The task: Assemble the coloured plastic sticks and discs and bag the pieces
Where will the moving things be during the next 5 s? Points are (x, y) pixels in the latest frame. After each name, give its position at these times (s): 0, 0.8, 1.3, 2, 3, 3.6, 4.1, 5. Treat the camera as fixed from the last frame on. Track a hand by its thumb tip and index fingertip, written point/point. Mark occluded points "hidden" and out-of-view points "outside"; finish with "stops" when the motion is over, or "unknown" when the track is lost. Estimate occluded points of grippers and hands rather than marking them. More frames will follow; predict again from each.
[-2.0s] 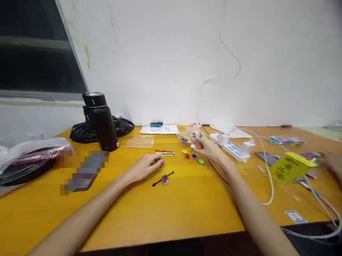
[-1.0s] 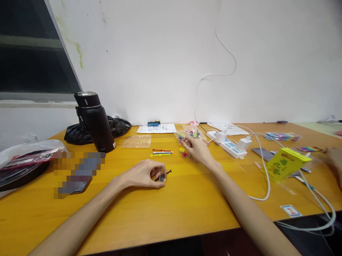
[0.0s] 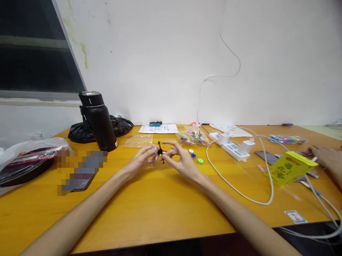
black plastic stick: (161, 151) (163, 157) (161, 156) (169, 151) (161, 148) (166, 140) (163, 148) (163, 152)
black plastic disc: (160, 152) (161, 155) (158, 156) (156, 155) hidden hidden (141, 150) (142, 149)
left hand: (157, 149)/(160, 152) (162, 158)/(164, 156) (160, 155)/(160, 158) (157, 156)/(158, 160) (155, 145)/(153, 149) (150, 142)/(147, 147) (144, 146)/(147, 146) (145, 142)/(145, 143)
right hand: (164, 157)/(162, 143) (163, 160)/(158, 154) (165, 151)/(161, 157) (170, 147)/(165, 151) (169, 150)/(168, 148) (176, 143)/(176, 143) (174, 149)/(173, 149) (173, 151)/(171, 151)

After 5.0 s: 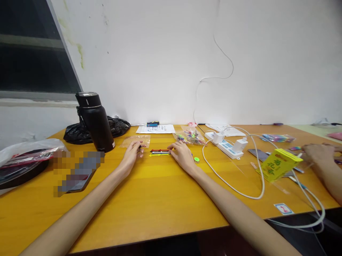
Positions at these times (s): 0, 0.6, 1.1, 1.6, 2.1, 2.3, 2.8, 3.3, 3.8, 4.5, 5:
black plastic disc: (140, 149) (154, 157) (170, 142) (173, 140) (180, 145) (185, 146) (196, 150) stops
left hand: (143, 141)/(142, 143) (155, 150)/(160, 156) (151, 146)/(153, 151) (152, 148)/(154, 153) (152, 149)/(154, 154) (152, 149)/(154, 153) (152, 149)/(154, 154) (149, 147)/(149, 153) (153, 156)/(152, 162) stops
right hand: (170, 150)/(169, 150) (155, 163)/(154, 155) (170, 147)/(169, 141) (175, 144)/(173, 138) (179, 147)/(181, 145) (187, 143)/(191, 143) (195, 150)/(199, 149) (179, 147)/(179, 148) (163, 163)/(166, 165) (167, 157)/(169, 160) (181, 152)/(187, 155)

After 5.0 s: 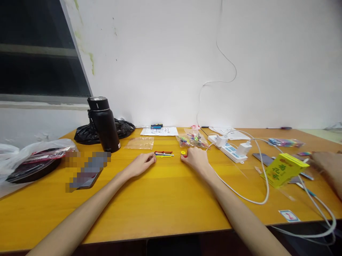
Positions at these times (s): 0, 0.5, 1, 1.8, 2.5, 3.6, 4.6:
red plastic disc: hidden (164, 157) (160, 156) (157, 151) stops
red plastic stick: (164, 152) (164, 152) (165, 152) (168, 148) (160, 145) (158, 148) (158, 150)
left hand: (156, 158)/(154, 163) (163, 159)/(164, 159) (160, 154)/(159, 158) (156, 149)/(155, 153) (156, 149)/(157, 147) (159, 152)/(159, 145) (159, 152)/(159, 146)
right hand: (184, 154)/(190, 157) (164, 162)/(161, 157) (170, 154)/(165, 153) (174, 150)/(172, 150) (169, 150)/(169, 150) (166, 153)/(167, 153) (165, 156)/(165, 156)

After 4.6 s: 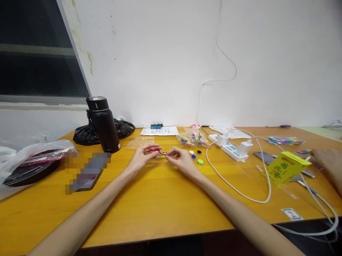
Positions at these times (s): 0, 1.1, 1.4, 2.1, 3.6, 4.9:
red plastic disc: (158, 149) (157, 146) (153, 144) (153, 144) (136, 153) hidden
red plastic stick: (159, 151) (156, 147) (153, 145) (153, 145) (138, 152) hidden
left hand: (160, 152)/(159, 146) (157, 147)/(158, 145) (154, 144)/(154, 141) (154, 144)/(155, 141) (139, 155)/(139, 156) (156, 155)/(156, 154)
right hand: (166, 156)/(166, 157) (160, 169)/(159, 169) (160, 169)/(159, 169) (162, 167)/(160, 168) (163, 167)/(160, 168) (176, 152)/(173, 150)

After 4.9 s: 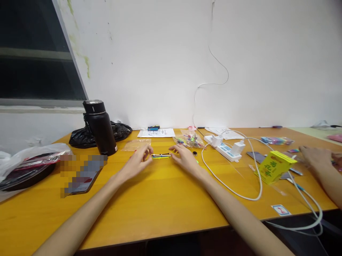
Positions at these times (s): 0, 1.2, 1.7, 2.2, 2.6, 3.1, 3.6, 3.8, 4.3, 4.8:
yellow plastic disc: hidden (151, 149) (152, 149) (151, 150) (152, 151) (152, 150) (154, 152) stops
left hand: (152, 156)/(153, 155) (152, 150)/(152, 150) (153, 150)/(153, 151) (152, 150)/(152, 152) (154, 150)/(151, 152) (153, 150)/(154, 149) (155, 152)/(156, 150) stops
right hand: (172, 154)/(169, 151) (168, 160)/(164, 158) (167, 160)/(165, 159) (167, 160)/(165, 160) (166, 160)/(166, 161) (165, 160)/(164, 161) (163, 158)/(160, 157) (164, 157)/(160, 156) (165, 155)/(162, 154) (162, 160)/(159, 159)

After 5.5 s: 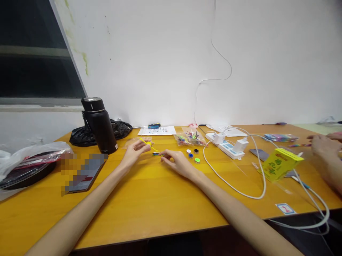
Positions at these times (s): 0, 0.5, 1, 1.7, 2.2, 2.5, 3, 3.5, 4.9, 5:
yellow plastic disc: (148, 144) (124, 148) hidden hidden hidden hidden hidden hidden (126, 158) (126, 158)
yellow plastic stick: (149, 145) (125, 147) (125, 152) (125, 158) hidden hidden hidden (125, 157) stops
white plastic disc: (189, 151) (189, 151) (189, 151) (189, 151) (189, 151) (189, 151) hidden hidden (156, 156) (156, 156)
left hand: (151, 145)/(151, 142) (127, 147)/(126, 144) (129, 154)/(126, 155) (133, 155)/(124, 158) (137, 149)/(137, 150) (138, 150)/(138, 148) (140, 147)/(140, 140) (151, 150)/(155, 145) (160, 157)/(160, 155) (160, 157)/(160, 155)
right hand: (162, 159)/(159, 156) (162, 162)/(158, 161) (163, 163)/(159, 163) (164, 162)/(160, 162) (166, 158)/(163, 158) (167, 157)/(163, 157) (186, 150)/(184, 149) (174, 151)/(171, 150) (173, 154)/(172, 155) (173, 154)/(173, 155)

